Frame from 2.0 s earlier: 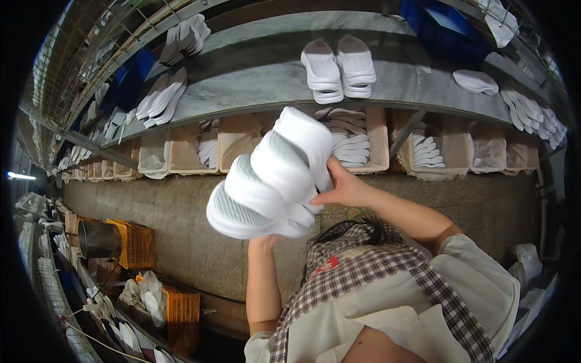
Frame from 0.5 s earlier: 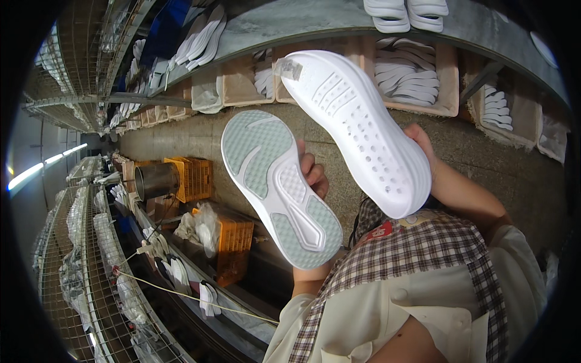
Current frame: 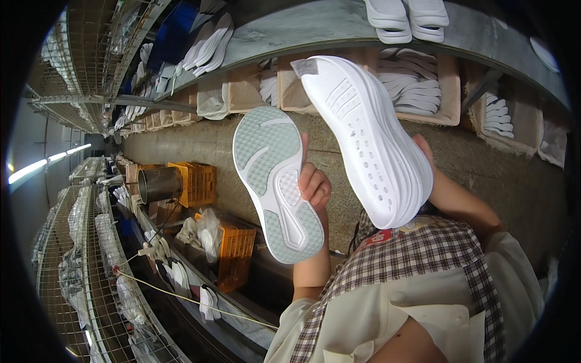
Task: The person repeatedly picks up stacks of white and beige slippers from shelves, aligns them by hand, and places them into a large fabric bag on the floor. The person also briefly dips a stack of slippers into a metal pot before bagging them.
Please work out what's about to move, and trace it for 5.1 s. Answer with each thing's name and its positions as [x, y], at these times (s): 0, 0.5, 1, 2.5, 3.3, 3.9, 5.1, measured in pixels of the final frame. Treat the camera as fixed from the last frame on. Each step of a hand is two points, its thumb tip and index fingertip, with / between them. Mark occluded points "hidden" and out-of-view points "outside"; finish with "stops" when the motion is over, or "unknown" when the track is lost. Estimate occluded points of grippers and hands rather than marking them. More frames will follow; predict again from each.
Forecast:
stack of white soles with pale green tread: [359, 150] [320, 170] [341, 192] [473, 24] hidden hidden hidden
left hand: [289, 167]/[306, 135] [298, 160]/[311, 141] [329, 189]/[335, 158] [456, 1]/outside unknown
right hand: [407, 143]/[378, 145] [380, 193]/[366, 131] [379, 199]/[365, 145] [468, 22]/[463, 28] [561, 233]/[561, 230] unknown

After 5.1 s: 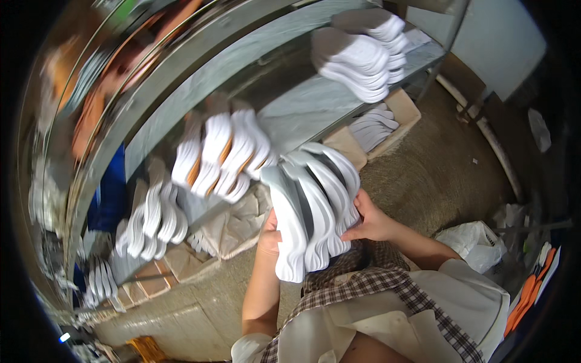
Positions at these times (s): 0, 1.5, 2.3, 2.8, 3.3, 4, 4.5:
stack of white soles with grey tread: [310, 209] [141, 335] [125, 332] [120, 327] [127, 313] [139, 316] [144, 319]
small stack of white soles: hidden hidden [100, 281] [100, 281] [99, 280] [117, 328] [146, 328]
left hand: [288, 236]/[291, 197] [147, 350]/[150, 348] [132, 345]/[133, 340] [122, 332]/[126, 328] [121, 314]/[124, 309] [132, 312]/[133, 307] [145, 317]/[145, 310]
right hand: [342, 239]/[343, 187] [131, 320]/[142, 328] [118, 322]/[123, 326] [108, 325]/[109, 318] [108, 294]/[101, 288] [127, 345]/[125, 343] [140, 336]/[141, 331]

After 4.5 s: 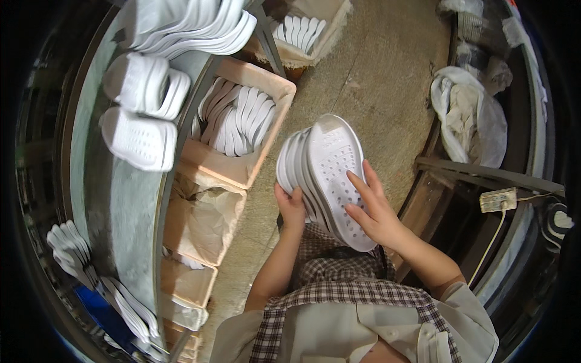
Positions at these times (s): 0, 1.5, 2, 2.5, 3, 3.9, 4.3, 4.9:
stack of white soles with pale green tread: [186, 25] [186, 25] [186, 25] [188, 10] [190, 9] [192, 6] [192, 6] [206, 3]
stack of white soles with grey tread: [304, 177] [240, 142] stops
small stack of white soles: [138, 82] [138, 82] [138, 82] [135, 87] [145, 86] [150, 75] [159, 75] outside
left hand: [295, 185]/[281, 174] [264, 177]/[261, 161] [108, 44]/[104, 47] [92, 80]/[95, 79] [112, 66]/[115, 61] [115, 70]/[118, 66] [109, 67]/[114, 63] [123, 8]/[135, 5]
right hand: [354, 212]/[352, 181] [293, 153]/[290, 146] [259, 43]/[268, 26] [246, 24]/[251, 15] [241, 34]/[251, 14] [189, 98]/[208, 76] [174, 124]/[184, 88] [233, 36]/[269, 9]

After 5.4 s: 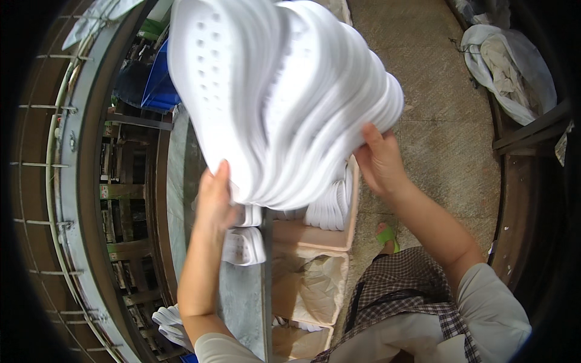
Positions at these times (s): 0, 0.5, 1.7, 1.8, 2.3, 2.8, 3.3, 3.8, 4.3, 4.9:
stack of white soles with pale green tread: [313, 104] [430, 194] [330, 181] [330, 181] [317, 180] [317, 180] [317, 180] [317, 180] hidden hidden
small stack of white soles: [222, 91] [432, 185] [307, 168] [309, 167] [304, 167] hidden hidden hidden hidden hidden
stack of white soles with black tread: hidden hidden hidden hidden hidden hidden [190, 323] [190, 323] [190, 323] [199, 335]
left hand: [226, 161]/[236, 154] [408, 236]/[405, 221] [319, 198]/[305, 185] [317, 192]/[302, 182] [297, 180]/[292, 180] [338, 236]/[330, 227] [350, 329]/[344, 322] outside outside outside
right hand: [365, 126]/[359, 105] [469, 185]/[440, 184] [433, 244]/[433, 250] [427, 244]/[426, 250] [446, 252]/[446, 256] [442, 241]/[441, 243] [463, 224]/[463, 221] [316, 330]/[315, 327] [219, 362]/[214, 360] [193, 312]/[195, 309]

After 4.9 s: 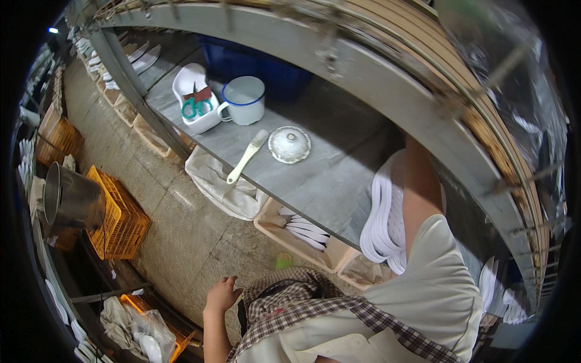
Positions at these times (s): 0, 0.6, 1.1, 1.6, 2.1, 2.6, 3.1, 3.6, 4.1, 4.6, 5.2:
stack of white soles with black tread: [404, 107] [390, 121] [346, 185] [345, 208] [346, 211] [247, 224] [153, 264] [165, 278] [164, 278] [162, 279] [117, 257]
white enamel mug lid: [290, 144] [287, 142] [287, 143] [253, 86] [245, 88] stops
left hand: [241, 291]/[235, 278] [297, 174]/[303, 149] [291, 141]/[297, 136] [251, 76]/[253, 74] [345, 224]/[334, 168] [224, 240]/[238, 198] [139, 245]/[155, 237] [154, 258]/[168, 252] [153, 257]/[169, 252] [149, 259]/[165, 254] [120, 256]/[135, 244]
right hand: [415, 108]/[413, 108] [400, 127]/[397, 129] [338, 245]/[340, 236] [336, 266]/[336, 257] [355, 248]/[340, 234] [286, 279]/[299, 242] [168, 249]/[178, 241] [173, 257]/[182, 264] [166, 260]/[182, 265] [169, 258]/[178, 266] [144, 289]/[156, 247]

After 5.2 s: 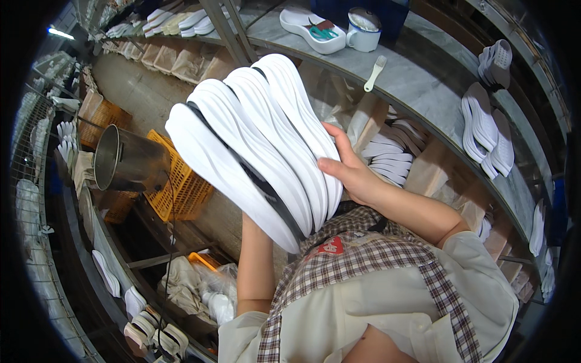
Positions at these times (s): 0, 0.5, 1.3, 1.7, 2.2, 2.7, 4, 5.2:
stack of white soles with black tread: [259, 145] [251, 135] [265, 138] [300, 170] [285, 176] [309, 169] [320, 181] [311, 177]
short stack of white soles: [501, 141] [501, 141] [501, 141] [501, 141] [501, 141] [501, 141] [501, 141] [483, 107]
left hand: [244, 159]/[265, 144] [237, 146]/[257, 130] [231, 160]/[248, 142] [257, 182]/[274, 167] [258, 178]/[276, 165] [264, 175]/[283, 155] [284, 157]/[302, 156] [288, 181]/[302, 181]
right hand: [319, 159]/[318, 126] [314, 187]/[325, 121] [317, 167]/[316, 109] [342, 129]/[320, 119] [353, 165]/[326, 134] [363, 164]/[334, 160] [359, 167]/[336, 152] [493, 123]/[491, 125]

